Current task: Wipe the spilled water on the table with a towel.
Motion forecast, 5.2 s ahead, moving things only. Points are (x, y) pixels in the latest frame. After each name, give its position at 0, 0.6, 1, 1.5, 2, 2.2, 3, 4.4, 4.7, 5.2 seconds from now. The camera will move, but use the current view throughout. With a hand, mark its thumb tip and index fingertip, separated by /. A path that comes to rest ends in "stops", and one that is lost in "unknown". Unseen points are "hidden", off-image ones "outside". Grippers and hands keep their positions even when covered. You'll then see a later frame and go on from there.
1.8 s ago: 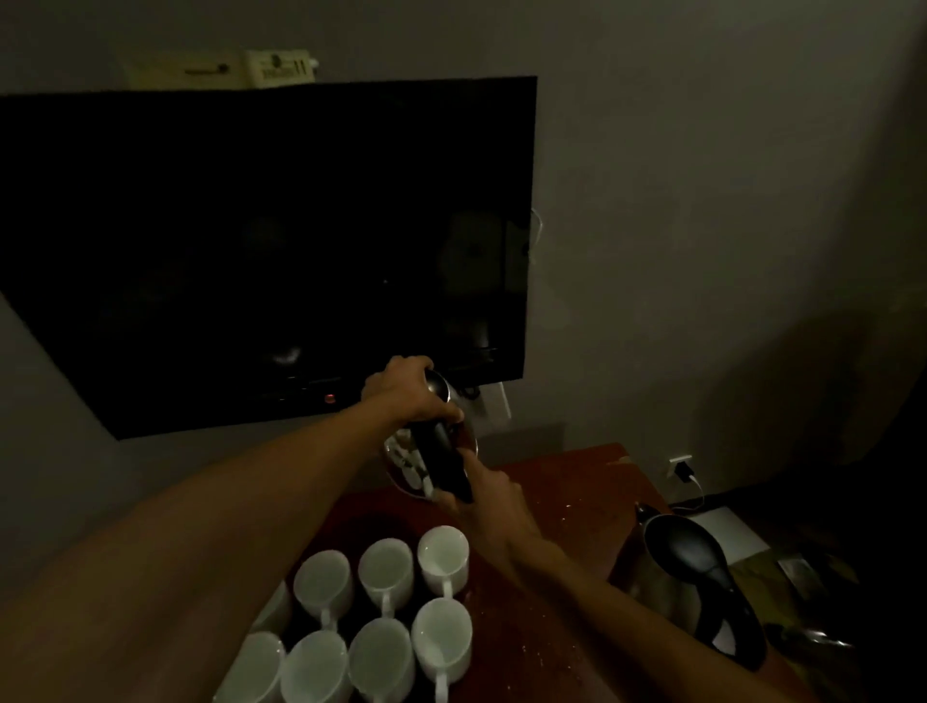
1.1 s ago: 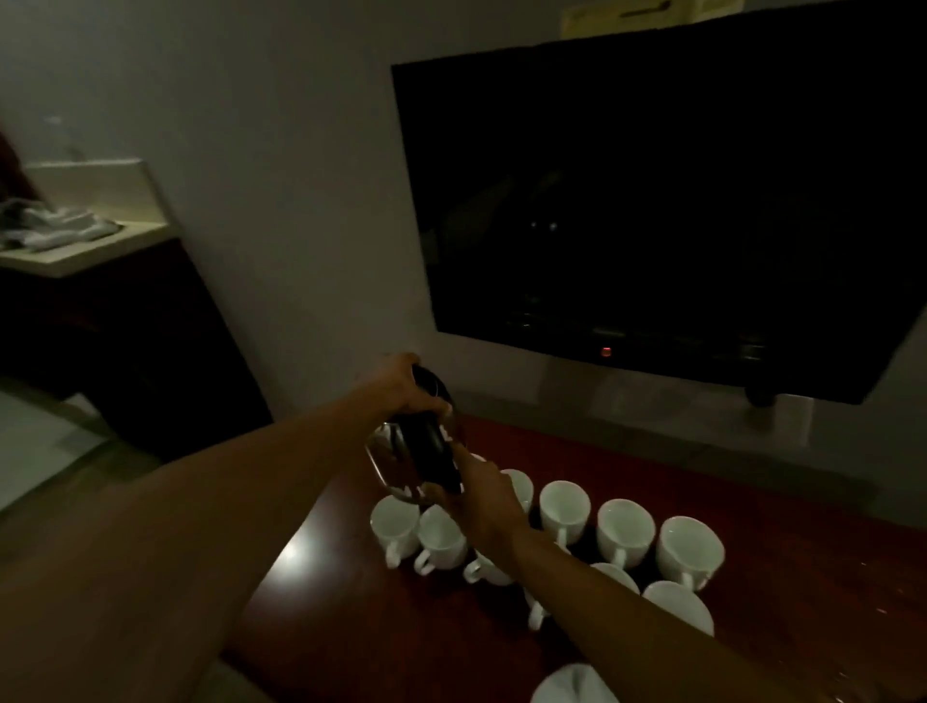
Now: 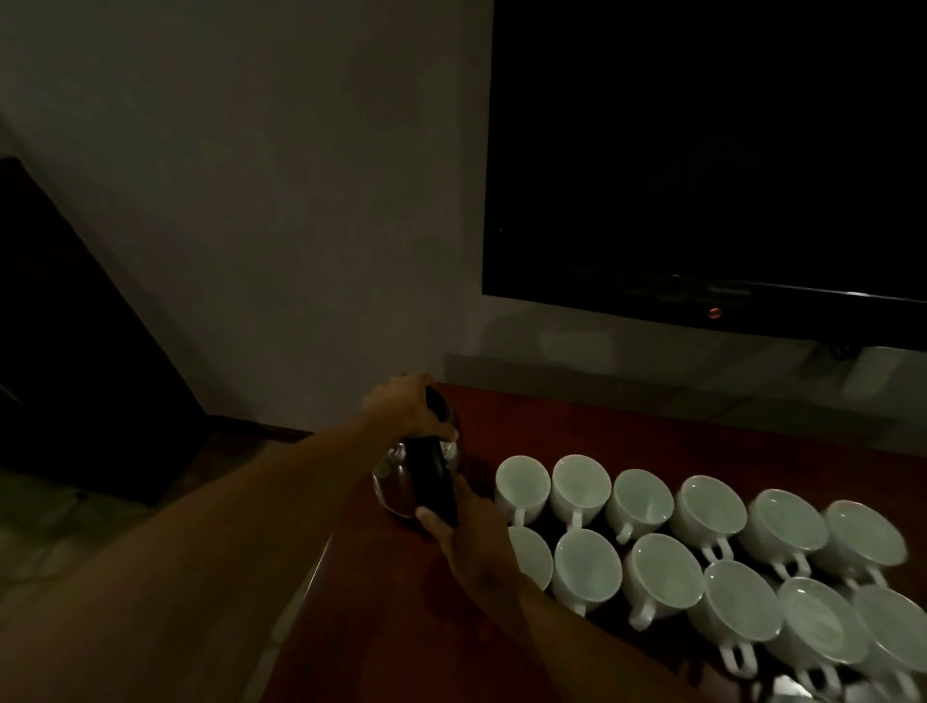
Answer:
brushed steel kettle with black lid: outside outside outside outside outside outside outside outside (868, 433) (499, 487)
left hand: (457, 436)/(428, 382) (456, 420)/(427, 369) (510, 396)/(482, 343) (841, 408)/(800, 342) outside outside outside outside outside (581, 534)/(573, 401)
right hand: (418, 506)/(430, 466) (425, 498)/(446, 456) (508, 463)/(538, 421) outside outside outside outside outside outside (641, 500)/(632, 476)

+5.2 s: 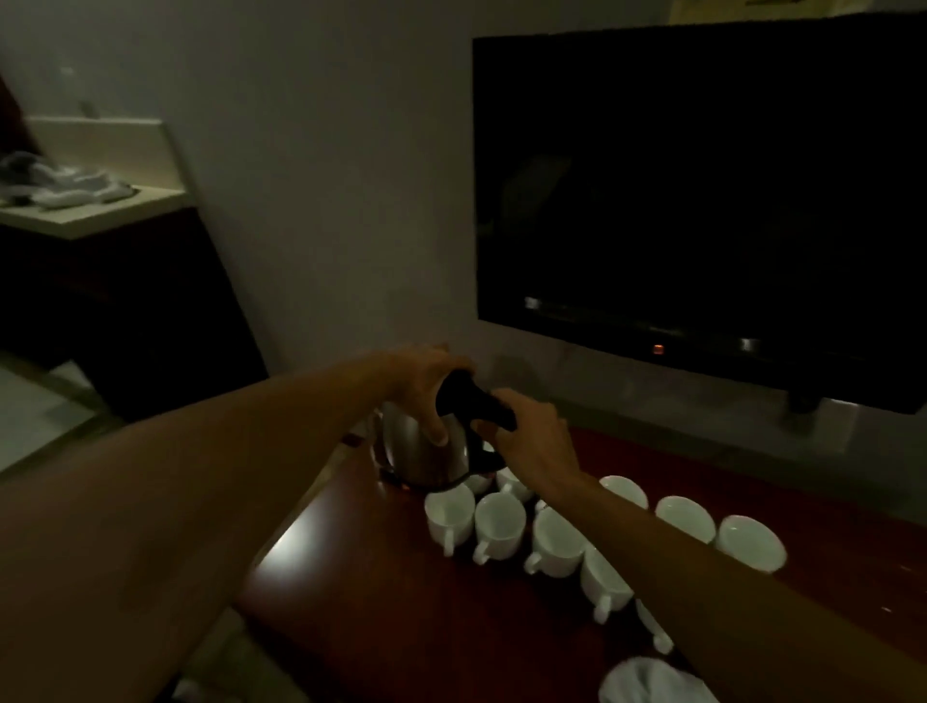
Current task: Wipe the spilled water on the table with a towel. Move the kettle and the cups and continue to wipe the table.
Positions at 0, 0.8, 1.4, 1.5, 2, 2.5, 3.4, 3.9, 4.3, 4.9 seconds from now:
brushed steel kettle with black lid: (432, 432) (383, 422) (327, 508) (331, 517) (349, 532) (351, 526) (351, 526) hidden hidden hidden
white towel: (652, 684) (652, 684) (652, 684) (652, 684) (652, 684) (652, 684) (652, 684) (652, 684) outside outside
left hand: (446, 438)/(471, 368) (380, 424)/(410, 358) (315, 510)/(347, 444) (315, 521)/(350, 454) (326, 532)/(365, 466) (346, 507)/(377, 432) (774, 672)/(788, 590) outside/(831, 698) outside outside
right hand: (482, 420)/(483, 408) (417, 404)/(414, 393) (342, 484)/(345, 466) (345, 496)/(350, 474) (355, 511)/(363, 491) (385, 492)/(404, 466) (826, 666)/(854, 637) outside outside outside

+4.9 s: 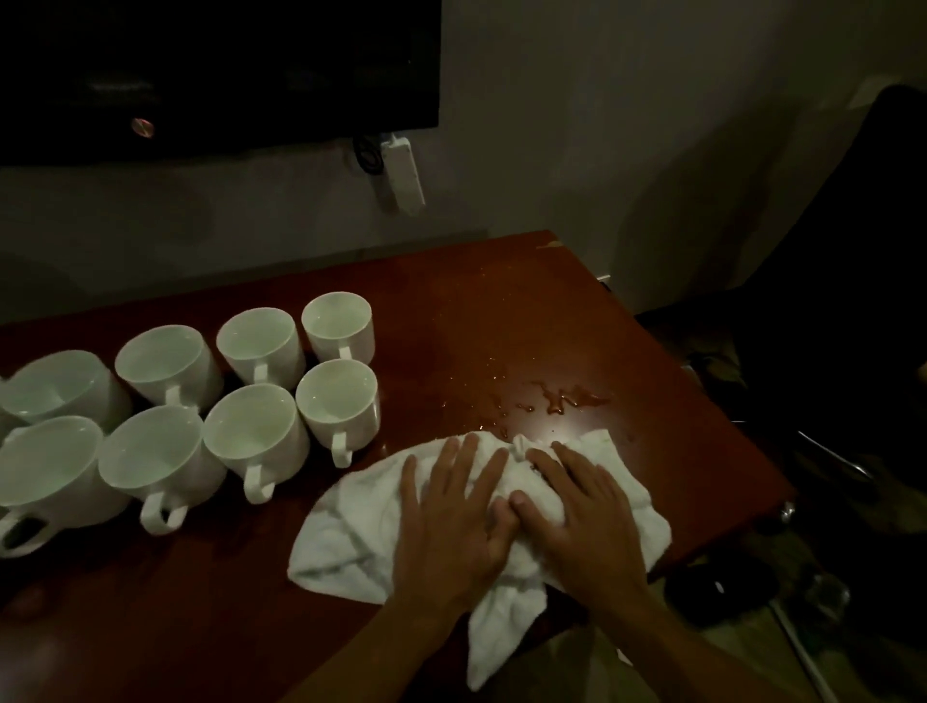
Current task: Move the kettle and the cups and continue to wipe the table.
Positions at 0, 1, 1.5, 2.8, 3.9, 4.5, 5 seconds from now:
white towel: (485, 529) (505, 389) (483, 326) (524, 312) (616, 526) (557, 451) (493, 355)
left hand: (506, 497)/(498, 450) (503, 355)/(493, 326) (481, 294)/(472, 276) (544, 291)/(522, 272) (648, 511)/(603, 461) (574, 426)/(542, 393) (505, 326)/(480, 303)
right hand: (518, 490)/(532, 449) (522, 342)/(519, 324) (494, 290)/(497, 276) (545, 288)/(542, 273) (654, 498)/(634, 448) (586, 415)/(573, 379) (510, 318)/(506, 299)

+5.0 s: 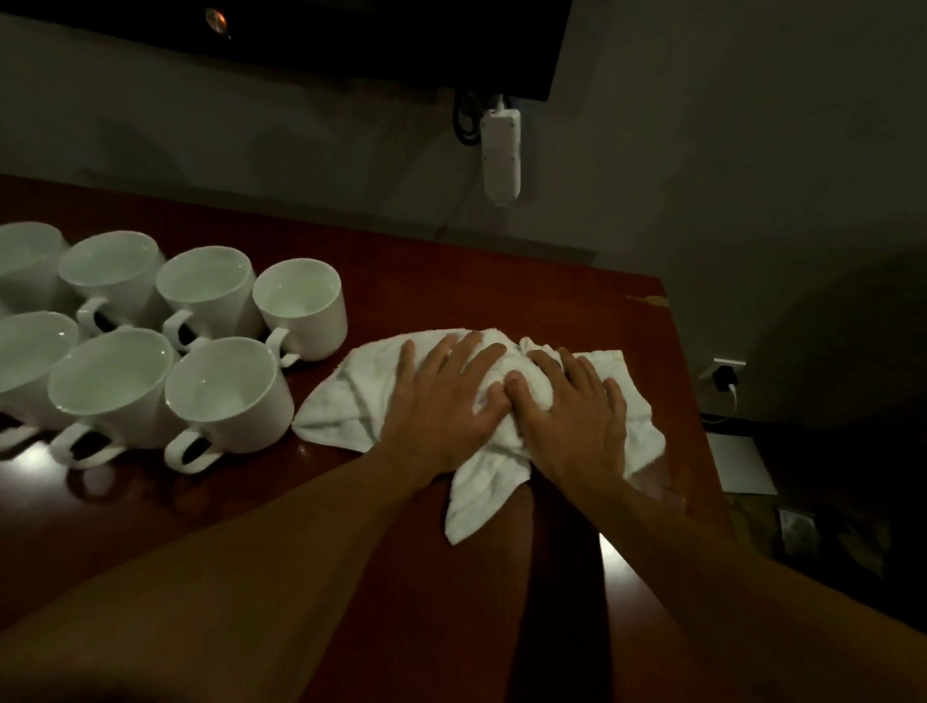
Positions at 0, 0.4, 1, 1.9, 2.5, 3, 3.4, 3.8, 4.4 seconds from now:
white towel: (485, 410) (500, 363) (520, 330) (512, 500) (328, 548) (263, 529) (266, 517) (277, 519) (340, 513)
left hand: (501, 384)/(496, 340) (518, 311)/(507, 281) (551, 296)/(542, 266) (556, 593)/(552, 512) outside/(226, 616) (45, 604)/(110, 519) (20, 587)/(98, 501) outside outside
right hand: (513, 378)/(535, 348) (527, 317)/(534, 291) (564, 285)/(565, 272) (585, 587)/(607, 517) outside/(304, 621) (36, 611)/(179, 523) (45, 574)/(171, 508) outside/(30, 521) outside

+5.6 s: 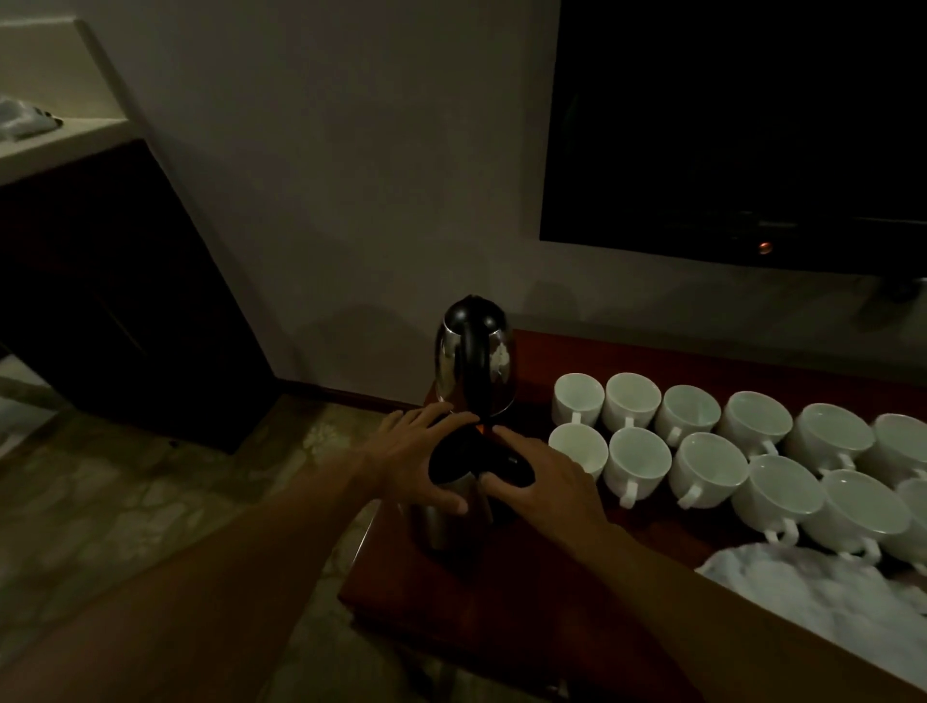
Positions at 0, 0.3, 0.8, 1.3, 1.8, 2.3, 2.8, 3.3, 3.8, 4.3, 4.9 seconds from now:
brushed steel kettle with black lid: (453, 500) (456, 495) (448, 475) (500, 399) (719, 387) outside outside outside outside outside outside
left hand: (466, 507)/(476, 413) (462, 509)/(479, 417) (458, 497)/(476, 401) (529, 414)/(555, 302) (857, 399)/(871, 268) outside outside outside outside outside outside
right hand: (484, 473)/(498, 422) (485, 472)/(493, 437) (483, 458)/(490, 423) (565, 370)/(573, 341) (915, 361)/(921, 337) outside outside outside outside outside outside

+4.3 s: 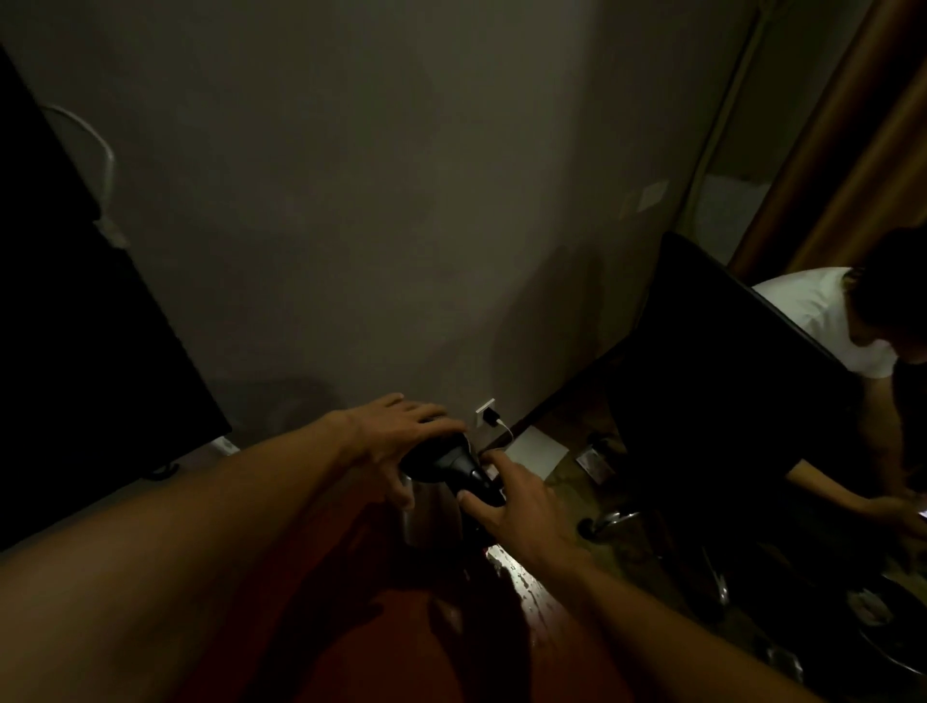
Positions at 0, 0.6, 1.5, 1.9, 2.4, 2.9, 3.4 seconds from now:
brushed steel kettle with black lid: (440, 496) (450, 455) stops
left hand: (414, 503)/(468, 420) (187, 599)/(246, 442) unknown
right hand: (459, 490)/(474, 459) (259, 518)/(302, 457) unknown

